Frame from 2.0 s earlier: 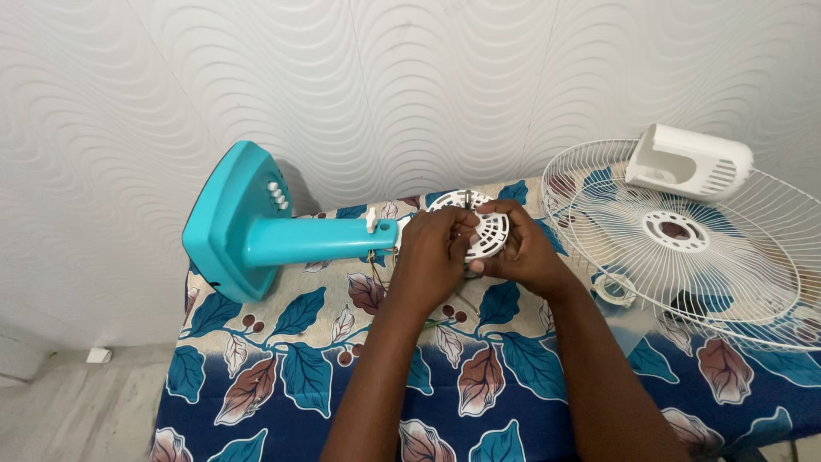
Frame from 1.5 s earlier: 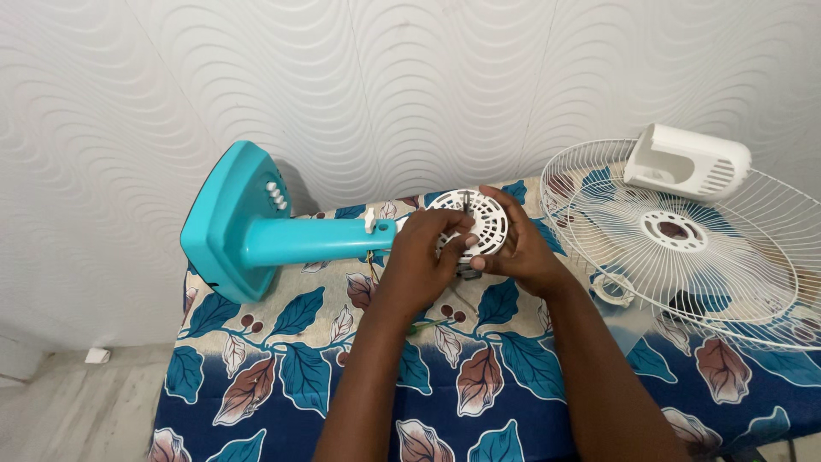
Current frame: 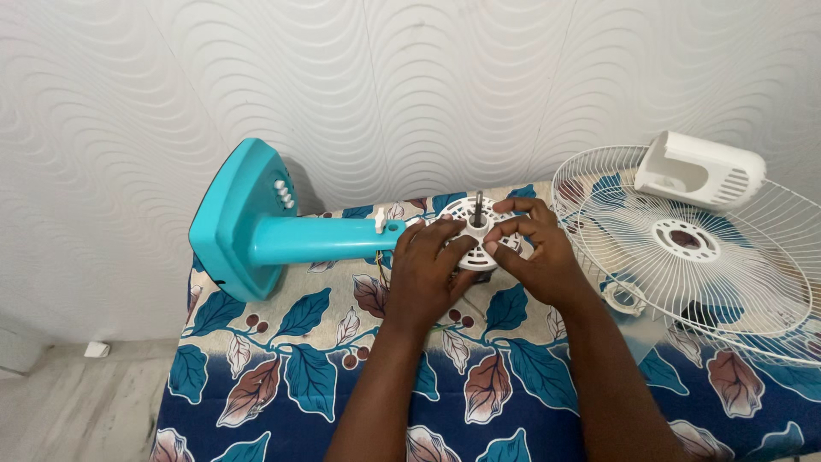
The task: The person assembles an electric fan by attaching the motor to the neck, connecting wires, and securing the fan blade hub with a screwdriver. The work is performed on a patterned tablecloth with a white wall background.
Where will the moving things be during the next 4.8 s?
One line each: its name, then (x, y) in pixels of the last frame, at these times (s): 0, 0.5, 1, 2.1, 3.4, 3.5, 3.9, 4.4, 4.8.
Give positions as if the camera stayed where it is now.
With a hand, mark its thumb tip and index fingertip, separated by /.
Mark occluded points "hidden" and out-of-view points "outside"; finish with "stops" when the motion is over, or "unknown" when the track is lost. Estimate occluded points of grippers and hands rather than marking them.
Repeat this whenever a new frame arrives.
green-handled screwdriver: (432, 330) (432, 330) (432, 330) (431, 330) (493, 183) (491, 180) (492, 190) (496, 188) (490, 195)
right hand: (489, 251)/(491, 241) (489, 248)/(489, 239) (486, 250)/(487, 238) (466, 301)/(480, 300) (497, 199)/(491, 177) (495, 197)/(488, 169) (499, 215)/(481, 159) (504, 200)/(492, 158) (501, 202)/(488, 165)

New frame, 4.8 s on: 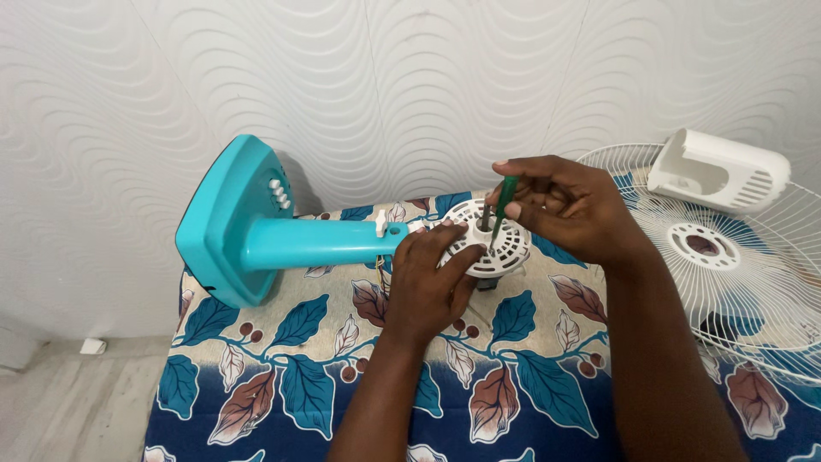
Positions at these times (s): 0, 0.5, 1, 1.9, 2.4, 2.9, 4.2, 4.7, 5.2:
green-handled screwdriver: (503, 205) (500, 207) (500, 206) (498, 208) (494, 207) (501, 209) (492, 210) (496, 210) (487, 212)
right hand: (513, 211)/(499, 171) (512, 212)/(499, 175) (496, 209)/(490, 168) (498, 206)/(487, 169) (496, 206)/(487, 170) (483, 214)/(479, 174) (478, 216)/(474, 180) (490, 214)/(479, 181) (474, 216)/(471, 184)

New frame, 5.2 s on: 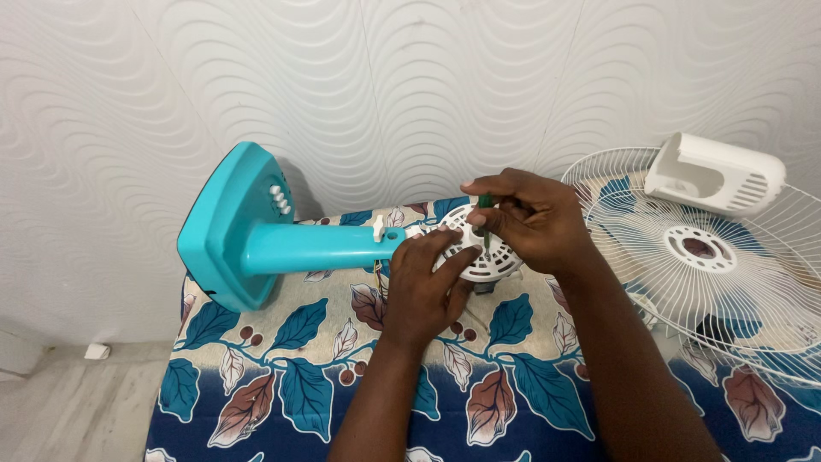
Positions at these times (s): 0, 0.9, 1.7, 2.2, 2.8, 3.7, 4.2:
green-handled screwdriver: (485, 216) (488, 198) (497, 202) stops
left hand: (469, 283)/(474, 251) (472, 278)/(446, 240) (463, 292)/(442, 247) (292, 368)/(275, 354) (264, 391)/(259, 374) (421, 256)/(419, 246) (463, 235)/(463, 222)
right hand: (471, 220)/(468, 188) (473, 202)/(471, 194) (484, 209)/(479, 210) (487, 209)/(484, 210) stops

